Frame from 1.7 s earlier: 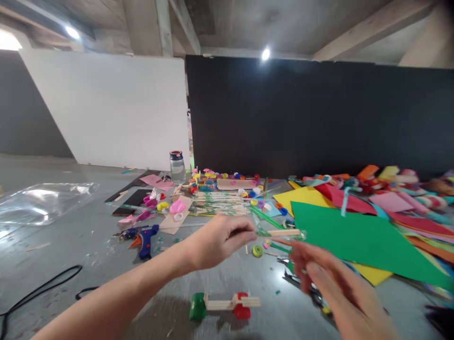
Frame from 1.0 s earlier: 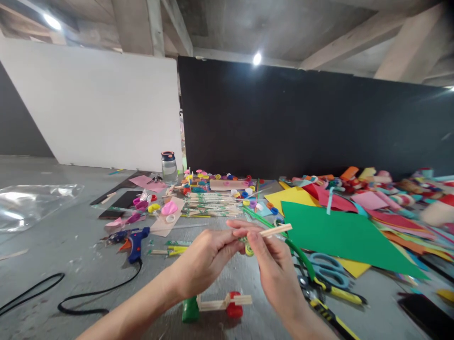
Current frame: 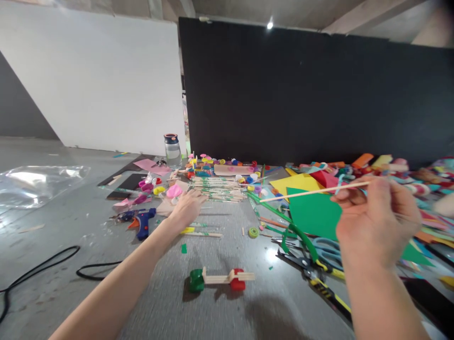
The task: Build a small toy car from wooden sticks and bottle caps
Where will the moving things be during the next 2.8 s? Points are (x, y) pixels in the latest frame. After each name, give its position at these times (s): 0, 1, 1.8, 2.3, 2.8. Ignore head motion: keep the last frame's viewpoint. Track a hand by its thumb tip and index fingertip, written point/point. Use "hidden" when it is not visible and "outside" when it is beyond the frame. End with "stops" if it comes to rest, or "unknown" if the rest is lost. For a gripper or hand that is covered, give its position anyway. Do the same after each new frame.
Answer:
long wooden chopstick: (316, 192) (252, 234) (144, 152) (161, 206) (230, 297)
left hand: (211, 203)/(211, 195) (247, 237)/(248, 245) (144, 170)/(158, 170) (159, 216)/(166, 219) (250, 275)/(249, 289)
right hand: (372, 177)/(368, 187) (258, 237)/(252, 243) (253, 213)/(249, 211) (261, 222)/(260, 219) (350, 294)/(345, 284)

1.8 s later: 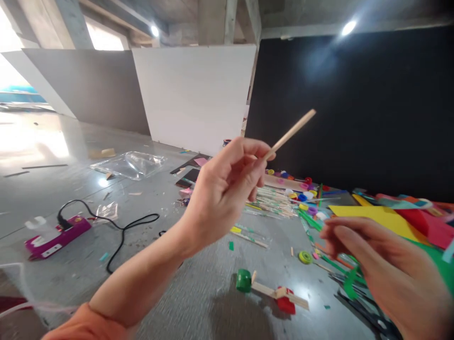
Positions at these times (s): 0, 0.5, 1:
long wooden chopstick: (268, 155) (240, 199) (295, 305)
left hand: (265, 169)/(274, 171) (239, 207)/(243, 211) (321, 295)/(317, 308)
right hand: (333, 231)/(322, 228) (327, 244)/(324, 242) outside

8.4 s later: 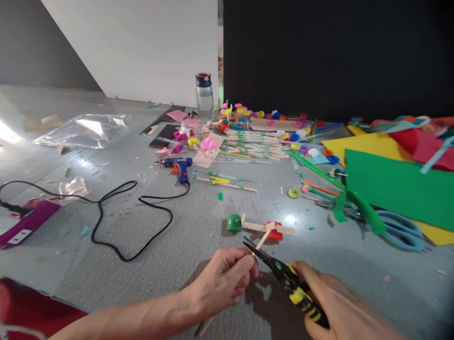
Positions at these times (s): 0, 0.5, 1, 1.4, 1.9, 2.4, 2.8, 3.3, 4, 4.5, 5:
long wooden chopstick: (241, 267) (241, 271) (245, 283) (237, 275) (208, 257) (219, 177) (228, 171) stops
short wooden stick piece: hidden hidden hidden hidden hidden hidden (266, 189) (253, 199) stops
yellow and black pliers: (292, 281) (329, 282) (395, 282) stops
green paper strip: (355, 203) (355, 203) (355, 203) (355, 203) (355, 203) (355, 203) (355, 203) (355, 203) (355, 203) (361, 203) (360, 224)
left hand: (261, 254)/(255, 276) (256, 262)/(262, 276) (274, 289)/(274, 294) (268, 283)/(264, 294) (254, 266)/(250, 275) (247, 190)/(246, 181) (263, 193)/(265, 194) (257, 200)/(255, 195) (249, 175)/(251, 179) (276, 168)/(279, 173) (353, 254)/(388, 217)

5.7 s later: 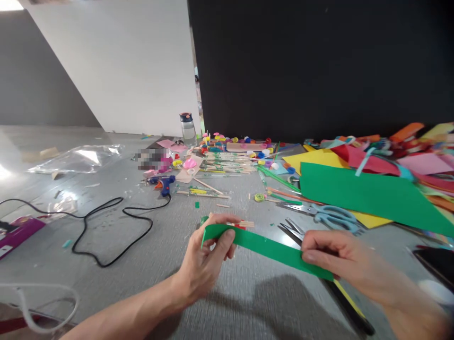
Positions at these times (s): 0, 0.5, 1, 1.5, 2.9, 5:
green paper strip: (266, 246) (293, 293) (255, 282) (249, 268) (252, 279) (194, 146)
left hand: (232, 229)/(239, 226) (246, 249)/(245, 258) (248, 253)/(232, 276) (252, 248)/(250, 286) (259, 265)/(249, 275) (173, 138)/(158, 122)
right hand: (297, 251)/(314, 269) (283, 260)/(300, 281) (262, 271)/(281, 297) (258, 267)/(273, 293) (292, 227)/(286, 209) unknown

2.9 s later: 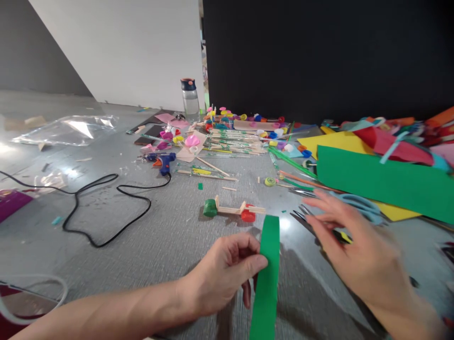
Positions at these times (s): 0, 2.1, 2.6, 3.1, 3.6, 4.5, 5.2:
green paper strip: (267, 274) (163, 56) (183, 57) (162, 36) (271, 189) (242, 284) (252, 285)
light blue-handled scissors: (348, 203) hidden hidden hidden (340, 213) (351, 222) (351, 222)
left hand: (278, 260)/(262, 267) (166, 52)/(137, 19) (200, 81)/(177, 38) (174, 52)/(174, 56) (268, 181)/(268, 198) (229, 305)/(226, 286) (231, 294)/(234, 297)

